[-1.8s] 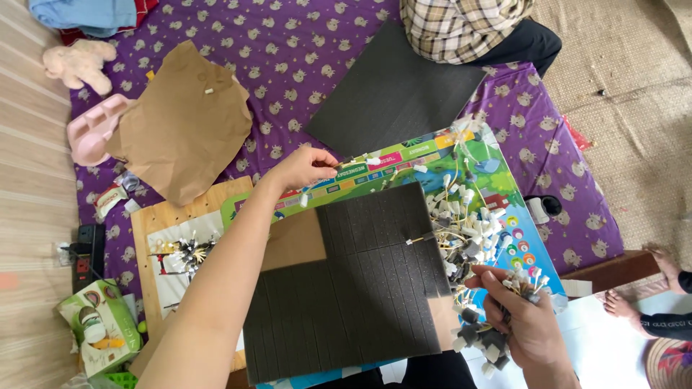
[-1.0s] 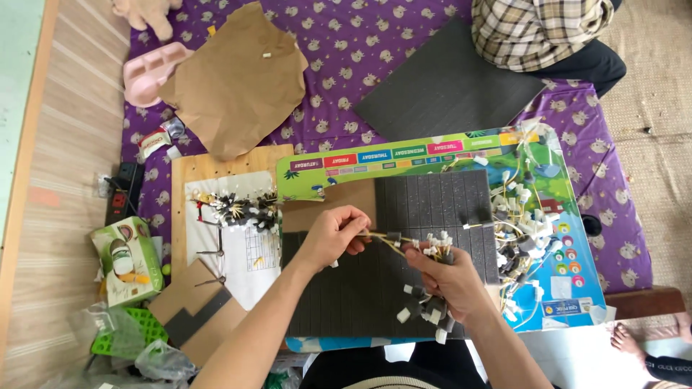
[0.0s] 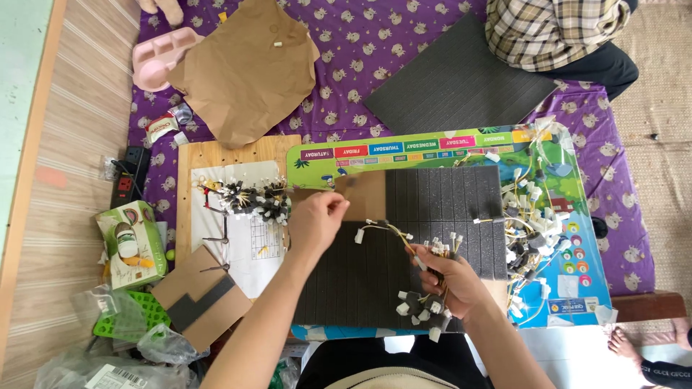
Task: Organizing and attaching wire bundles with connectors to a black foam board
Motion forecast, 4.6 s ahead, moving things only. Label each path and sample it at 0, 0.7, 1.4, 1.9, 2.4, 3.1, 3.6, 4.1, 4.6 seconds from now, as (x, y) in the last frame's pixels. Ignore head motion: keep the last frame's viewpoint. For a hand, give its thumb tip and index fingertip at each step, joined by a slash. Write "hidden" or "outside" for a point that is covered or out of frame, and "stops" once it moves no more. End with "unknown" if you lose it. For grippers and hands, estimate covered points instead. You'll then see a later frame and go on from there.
bundle of wires with white connectors: (432, 286) (431, 291) (439, 288) (441, 286) (439, 285) (439, 283) (453, 294) (452, 299) (458, 300)
yellow wire with white connectors: (389, 229) (408, 228) (441, 217) (434, 218) (436, 214) (443, 210) (481, 207) (431, 207) (419, 210)
black foam strip: hidden hidden hidden (404, 199) (399, 187) (388, 155) (404, 229) (421, 245) (425, 247)
left hand: (346, 204)/(344, 204) (389, 234)/(391, 232) (403, 230)/(388, 215) (398, 221)/(399, 214) (377, 152)/(391, 149) (386, 146)/(380, 161) (423, 243)/(410, 216) (420, 254)/(414, 260) (425, 250)/(413, 263)
right hand: (419, 251)/(407, 249) (419, 256)/(410, 255) (432, 250)/(426, 246) (430, 254)/(422, 247) (428, 250)/(423, 244) (435, 246)/(427, 241) (454, 256)/(447, 248) (437, 261)/(428, 238) (439, 262)/(439, 252)

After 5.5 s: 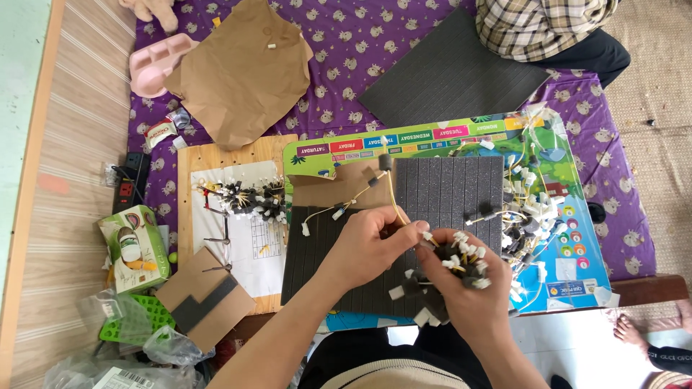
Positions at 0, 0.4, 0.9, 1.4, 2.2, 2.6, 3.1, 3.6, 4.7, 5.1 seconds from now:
bundle of wires with white connectors: (449, 276) (455, 288) (463, 298) (475, 283) (467, 294) (469, 294) (461, 302) (459, 289) (441, 282) (448, 287)
yellow wire with white connectors: (391, 192) (389, 208) (365, 273) (400, 209) (370, 229) (375, 228) (362, 248) hidden hidden hidden
yellow wire with white connectors: (362, 191) (362, 191) (362, 191) (362, 191) (362, 191) (362, 191) (362, 191) (362, 191) (408, 218) (411, 247)
black foam strip: (413, 231) (419, 250) (409, 250) (437, 249) (427, 242) (427, 250) (424, 260) hidden hidden hidden
left hand: (425, 225)/(407, 247) (409, 241)/(421, 231) (407, 218)/(416, 198) (439, 295)/(450, 281) (418, 267)/(413, 198) (424, 277)/(418, 206) (429, 277)/(429, 247) (443, 312)/(427, 340) (386, 194)/(386, 198) (407, 222)/(400, 213)
right hand: (422, 250)/(428, 247) (445, 262)/(440, 250) (431, 278)/(434, 274) (458, 243)/(459, 240) (442, 266)/(442, 257) (446, 264)/(445, 253) (450, 256)/(439, 256) (459, 249)/(466, 245) (415, 255)/(409, 248) (412, 275)/(407, 258)

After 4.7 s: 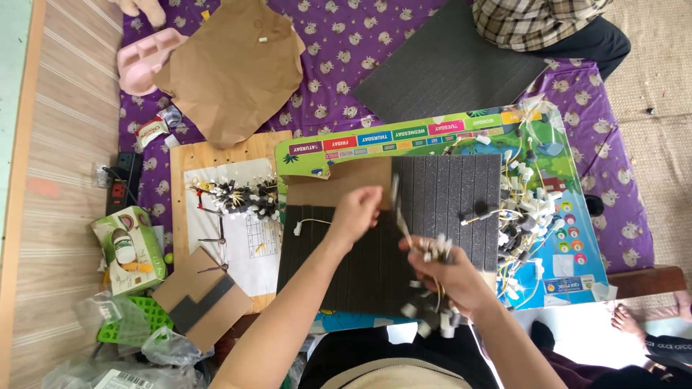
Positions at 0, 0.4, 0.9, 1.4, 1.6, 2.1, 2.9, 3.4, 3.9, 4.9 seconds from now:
bundle of wires with white connectors: (436, 283) (443, 287) (444, 287) (444, 287) (448, 286) (479, 291) (464, 312) (470, 303) (474, 302) (463, 304)
black foam sheet on brown backing: (389, 237) (392, 239) (396, 239) (394, 238) (404, 238) (394, 246) stops
yellow wire with white connectors: (401, 218) (405, 247) (395, 244) (396, 245) (390, 242) (517, 227) (403, 213) (409, 219) stops
black foam strip: hidden hidden (403, 182) (412, 183) (419, 111) (430, 232) (418, 241) (441, 246) (442, 245) (430, 256)
left hand: (379, 193)/(380, 196) (402, 220)/(395, 211) (403, 194)/(399, 192) (411, 187)/(412, 193) (395, 125)/(410, 137) (422, 236)/(390, 234) (427, 249)/(428, 248) (442, 256)/(436, 268) (444, 253)/(436, 269) (439, 243)/(429, 264)
right hand: (409, 256)/(403, 248) (406, 276)/(401, 258) (407, 276)/(402, 259) (407, 279)/(404, 264) (415, 275)/(408, 261) (492, 270)/(481, 263) (444, 272)/(438, 259) (462, 252)/(460, 257) (461, 253)/(456, 255) (437, 275)/(452, 282)

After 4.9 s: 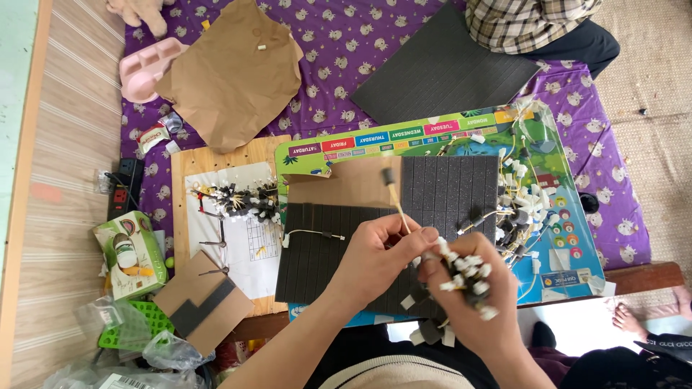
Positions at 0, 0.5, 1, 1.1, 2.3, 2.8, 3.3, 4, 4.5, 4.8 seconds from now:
bundle of wires with white connectors: (456, 290) (470, 302) (474, 306) (475, 307) (472, 297) (476, 306) (474, 302) (474, 302) (464, 314) (460, 316)
yellow wire with white connectors: (399, 205) (367, 268) (376, 276) (377, 271) (390, 251) (391, 227) (382, 236) (366, 255) (352, 277) (354, 264)
black foam strip: (424, 244) (413, 254) (415, 261) (418, 260) hidden (442, 255) (428, 245) (425, 252) (417, 273) (408, 275)
left hand: (432, 231)/(423, 252) (393, 215)/(418, 223) (374, 163)/(405, 187) (398, 205)/(408, 183) (434, 268)/(442, 223) (427, 279)/(443, 274) (429, 276)/(431, 214) (432, 277)/(443, 243) (433, 287)/(424, 273) (429, 291)/(421, 279)
right hand: (431, 263)/(446, 269) (452, 273)/(448, 272) (443, 286)/(445, 281) (446, 284)/(450, 281) (442, 267)/(456, 267) (469, 255)/(480, 253) (455, 269)/(461, 263) (452, 261)/(450, 251) (441, 275)/(439, 267) (435, 275)/(432, 276)

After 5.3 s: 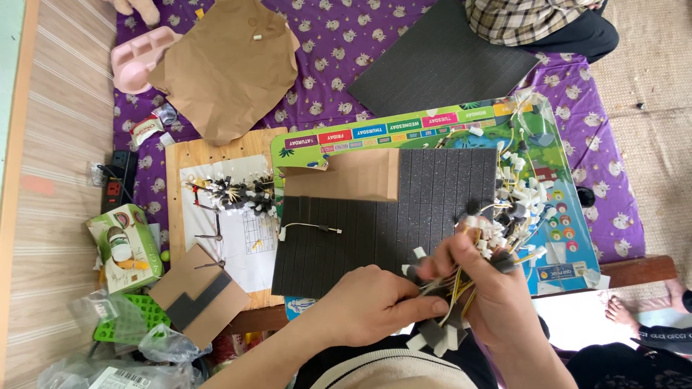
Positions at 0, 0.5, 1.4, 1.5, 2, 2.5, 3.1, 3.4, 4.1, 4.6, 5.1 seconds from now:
bundle of wires with white connectors: (460, 290) (458, 285) (449, 273) (454, 282) (457, 279) (460, 278) (457, 276) (458, 275) (457, 276) (457, 276) (472, 293)
yellow wire with white connectors: (308, 225) (322, 227) (408, 212) (414, 219) (412, 255) (409, 250) (406, 248) (406, 250) (412, 254) (410, 254) (422, 273)
black foam strip: hidden hidden hidden hidden hidden hidden hidden hidden hidden (417, 179) (410, 223)
left hand: (444, 305)/(398, 325) (324, 229)/(320, 223) (397, 203)/(390, 198) (407, 223)/(399, 198) (433, 222)/(410, 213) (404, 208)/(412, 185) (419, 193)/(401, 175) (411, 188)/(396, 177) (430, 216)/(396, 200) (422, 201)/(418, 197) (416, 214)/(391, 230)
right hand: (459, 235)/(458, 250) (438, 240)/(426, 238) (448, 226)/(437, 225) (447, 235)/(435, 233) (430, 259)/(424, 233) (431, 258)/(422, 232) (431, 258)/(420, 233) (431, 257)/(421, 233) (430, 257)/(421, 233) (431, 257)/(421, 232) (462, 273)/(418, 228)

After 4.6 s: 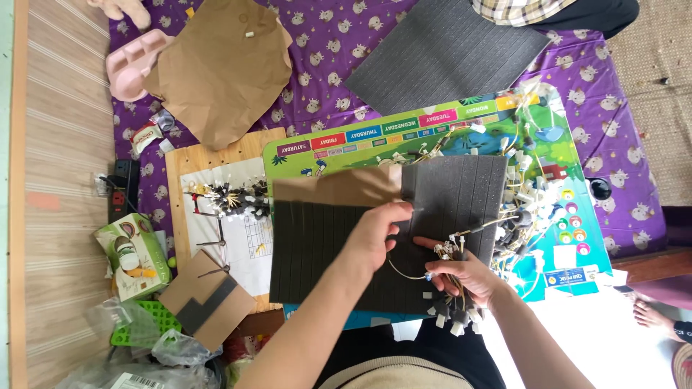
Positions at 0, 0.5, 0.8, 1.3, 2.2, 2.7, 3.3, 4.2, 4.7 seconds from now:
bundle of wires with white connectors: (454, 287) (464, 317) (457, 335) (456, 359) (456, 331) (456, 335) (454, 352) (475, 335) (473, 350)
yellow wire with white connectors: (400, 272) (405, 305) (390, 334) (379, 373) (411, 254) (407, 258) (381, 258) (390, 248) (395, 242)
black foam strip: (408, 189) (393, 249) (395, 255) (402, 274) (429, 283) (426, 276) (407, 294) (423, 312) (437, 286)
left hand: (414, 213)/(411, 207) (399, 241)/(374, 256) (380, 266)/(354, 277) (377, 282)/(381, 248) (421, 297)/(404, 306) (428, 279)/(408, 293) (401, 283)/(408, 272) (415, 366)/(425, 358) (417, 327)/(434, 274)
right hand: (426, 269)/(416, 241) (453, 297)/(408, 244) (448, 315)/(410, 248) (445, 350)/(409, 276) (454, 281)/(450, 282) (444, 285)/(444, 286) (443, 317)/(442, 305) (444, 293)/(453, 292) (457, 314)/(461, 305)

